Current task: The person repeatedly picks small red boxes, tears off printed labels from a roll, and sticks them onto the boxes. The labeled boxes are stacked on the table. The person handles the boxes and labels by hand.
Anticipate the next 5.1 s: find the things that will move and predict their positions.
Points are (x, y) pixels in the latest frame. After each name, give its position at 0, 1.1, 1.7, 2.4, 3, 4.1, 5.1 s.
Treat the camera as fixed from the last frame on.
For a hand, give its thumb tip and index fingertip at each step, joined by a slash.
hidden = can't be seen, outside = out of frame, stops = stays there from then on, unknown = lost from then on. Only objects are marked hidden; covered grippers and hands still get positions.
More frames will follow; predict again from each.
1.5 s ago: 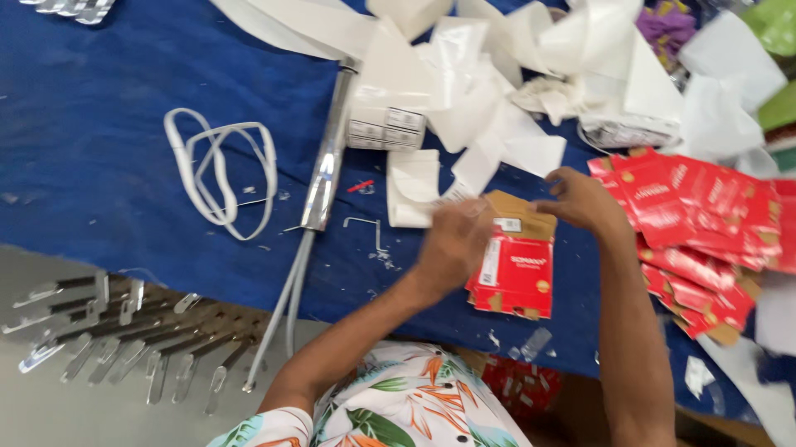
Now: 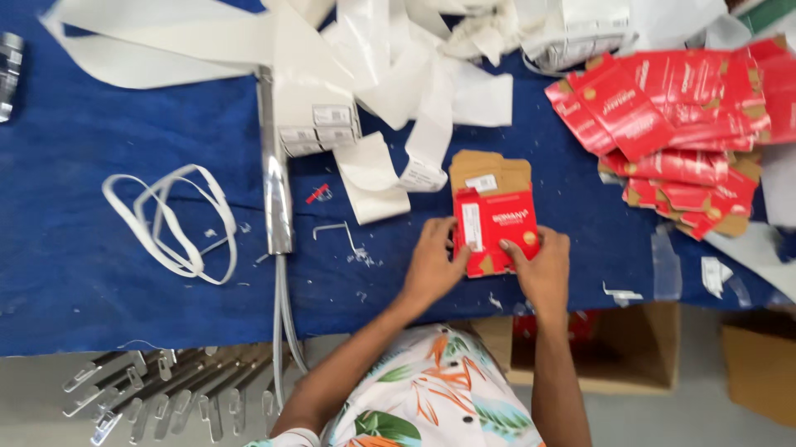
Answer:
flat red carton: hidden (458, 202) (430, 211) (497, 213) stops
narrow white label roll: (377, 192) (377, 192) (377, 192) (397, 215) (384, 191) stops
left hand: (472, 245)/(458, 221) (448, 230)/(425, 194) (405, 241)/(396, 221) (436, 160)/(438, 166) (402, 128)/(408, 143) (466, 238)/(469, 228) (474, 266)/(466, 245)
right hand: (506, 244)/(536, 230) (506, 247)/(508, 240) (489, 241)/(501, 227) (436, 183)/(443, 170) (416, 169)/(420, 162) (486, 216)/(501, 210) (481, 225)/(501, 205)

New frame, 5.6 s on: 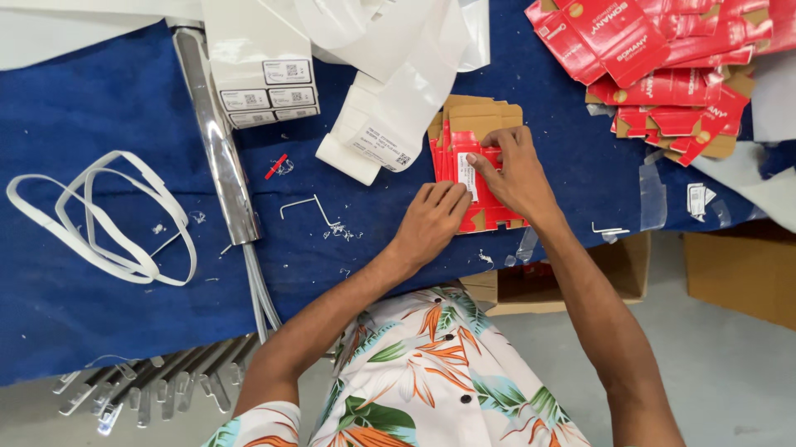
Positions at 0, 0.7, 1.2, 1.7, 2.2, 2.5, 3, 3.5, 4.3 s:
wide roll of QR labels: (266, 84) (266, 84) (266, 84) (266, 84) (266, 84) (266, 84) (266, 84) (277, 70) (246, 51)
left hand: (459, 215)/(466, 194) (482, 244)/(472, 219) (464, 213)/(469, 198) (460, 214)/(466, 196) (469, 218)/(477, 201) (465, 209)/(467, 202) (477, 228)/(454, 205) (283, 60)/(187, 37) (250, 24)/(247, 11)
right hand: (470, 156)/(487, 141) (459, 174)/(488, 143) (457, 173)/(488, 143) (463, 181)/(483, 143) (460, 180)/(484, 141) (458, 182)/(485, 140) (463, 210)/(486, 134) (416, 146)/(424, 120) (296, 91)/(284, 76)

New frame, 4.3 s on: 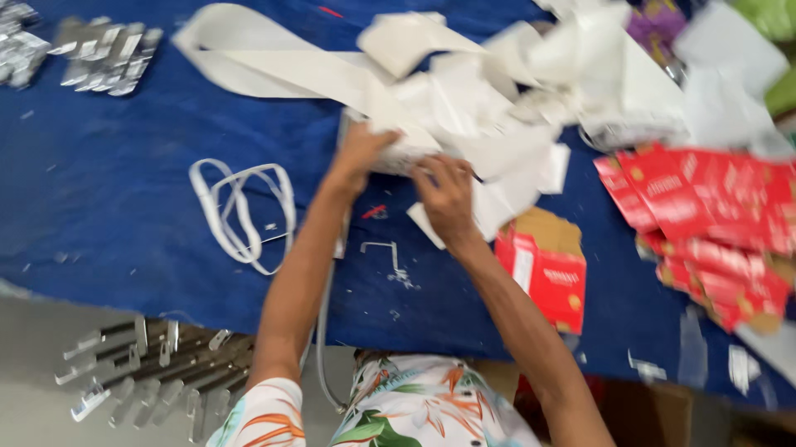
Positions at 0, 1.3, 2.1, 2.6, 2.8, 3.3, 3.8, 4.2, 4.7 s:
flat red carton: (546, 269) (546, 269) (546, 269) (528, 300) (556, 316) (606, 413) hidden hidden hidden
wide roll of QR labels: (400, 147) (381, 167) stops
left hand: (402, 134)/(401, 127) (497, 285)/(503, 268) (523, 287)/(522, 259) (510, 272)/(518, 266) (546, 290)/(555, 280) (486, 250)/(484, 236) (441, 227)/(423, 195) (463, 204)/(454, 200) (467, 197)/(465, 209)
right hand: (417, 178)/(416, 167) (570, 278)/(582, 266) (511, 248)/(526, 228) (550, 273)/(578, 245) (580, 334)/(585, 311) outside/(629, 446) (542, 279)/(547, 270) (499, 244)/(506, 232) (458, 227)/(467, 212)

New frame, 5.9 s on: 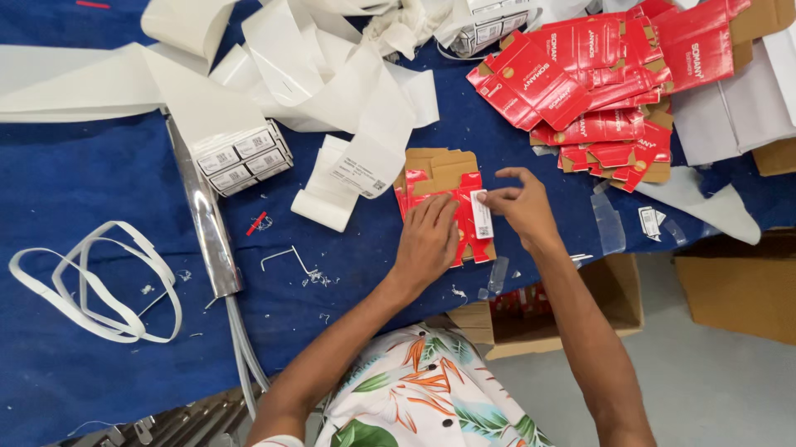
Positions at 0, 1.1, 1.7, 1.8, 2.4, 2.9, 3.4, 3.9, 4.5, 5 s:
flat red carton: (456, 209) (456, 209) (456, 209) (456, 209) (456, 209) (456, 209) (448, 205) (624, 290) hidden hidden
narrow white label roll: (326, 201) (326, 201) (326, 201) (326, 201) (326, 201) (326, 201) (326, 201) (326, 201) (337, 188) (339, 194)
wide roll of QR labels: (243, 155) (243, 155) (194, 146) (188, 145) (234, 156) stops
left hand: (454, 224)/(453, 201) (241, 167)/(175, 163) (197, 132)/(217, 139) (202, 133)/(220, 142) (447, 198)/(444, 175) (463, 210)/(469, 186) (461, 199)/(472, 182) (485, 221)/(478, 200) (340, 145)/(328, 140) (329, 140)/(339, 163)
right hand: (484, 191)/(499, 171) (414, 201)/(429, 166) (198, 168)/(183, 149) (203, 168)/(192, 152) (482, 159)/(482, 156) (441, 164)/(449, 156) (492, 181)/(507, 143) (628, 302)/(636, 280) (421, 187)/(424, 171) (323, 180)/(318, 172)

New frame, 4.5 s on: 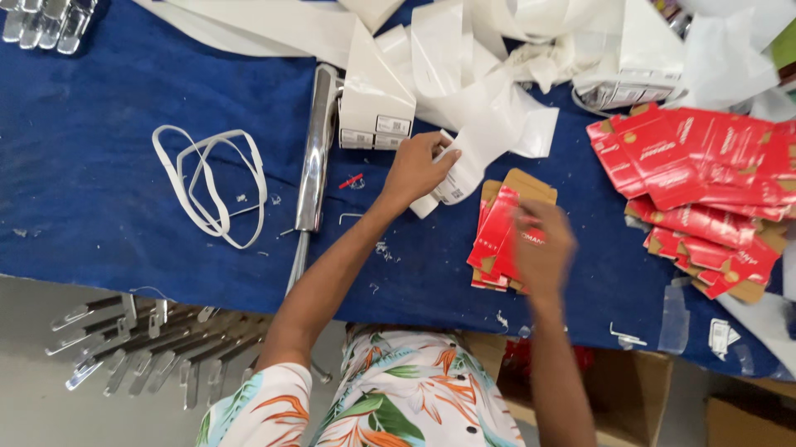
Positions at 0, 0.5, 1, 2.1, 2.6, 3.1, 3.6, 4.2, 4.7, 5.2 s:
flat red carton: (510, 232) (510, 232) (510, 232) (510, 232) (510, 232) (510, 232) (510, 232) (510, 232) (546, 264) (560, 392)
narrow white label roll: (434, 189) (435, 194) (408, 185) stops
wide roll of QR labels: (376, 120) (376, 120) (376, 120) (376, 120) (368, 105) (360, 105) (370, 118) stops
left hand: (461, 152)/(450, 145) (448, 145)/(445, 169) (484, 205)/(485, 196) (420, 186)/(407, 164) (371, 90)/(360, 89) (353, 90)/(327, 84) (508, 223)/(513, 196) (500, 223)/(505, 207) (537, 232)/(537, 223) (415, 172)/(413, 160)
right hand: (515, 217)/(523, 204) (443, 172)/(447, 162) (529, 224)/(542, 212) (482, 231)/(520, 191) (381, 112)/(383, 85) (378, 153)/(380, 143) (545, 204)/(548, 205) (505, 210)/(534, 175) (559, 276)/(565, 260) (606, 414)/(613, 428)

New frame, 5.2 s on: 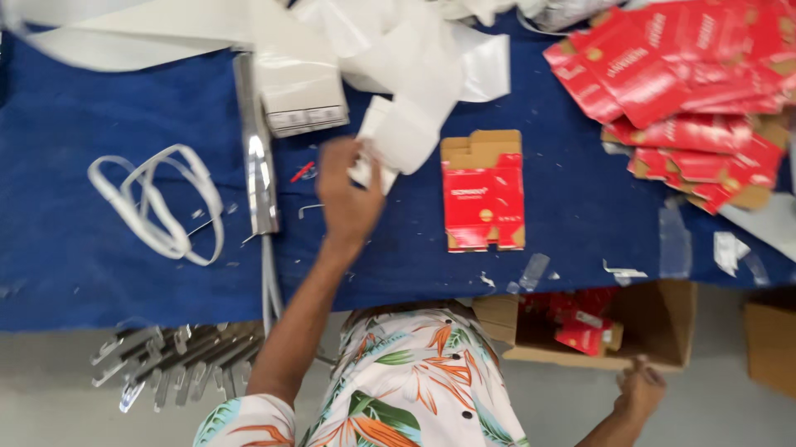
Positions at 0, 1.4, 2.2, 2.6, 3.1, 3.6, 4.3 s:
narrow white label roll: (376, 164) (384, 163) (360, 157) stops
wide roll of QR labels: (305, 103) (305, 103) (305, 103) (305, 103) (305, 103) (283, 92) (309, 100)
left hand: (373, 151)/(367, 138) (395, 118)/(400, 134) (490, 221)/(491, 200) (487, 218)/(488, 198) (323, 120)/(271, 107) (272, 93)/(282, 106) (288, 96)/(293, 111)
right hand: (637, 348)/(647, 359) (394, 139)/(397, 127) (515, 188)/(538, 187) (517, 212)/(544, 207) (494, 195)/(508, 183) (286, 129)/(271, 102) (296, 130)/(285, 114)

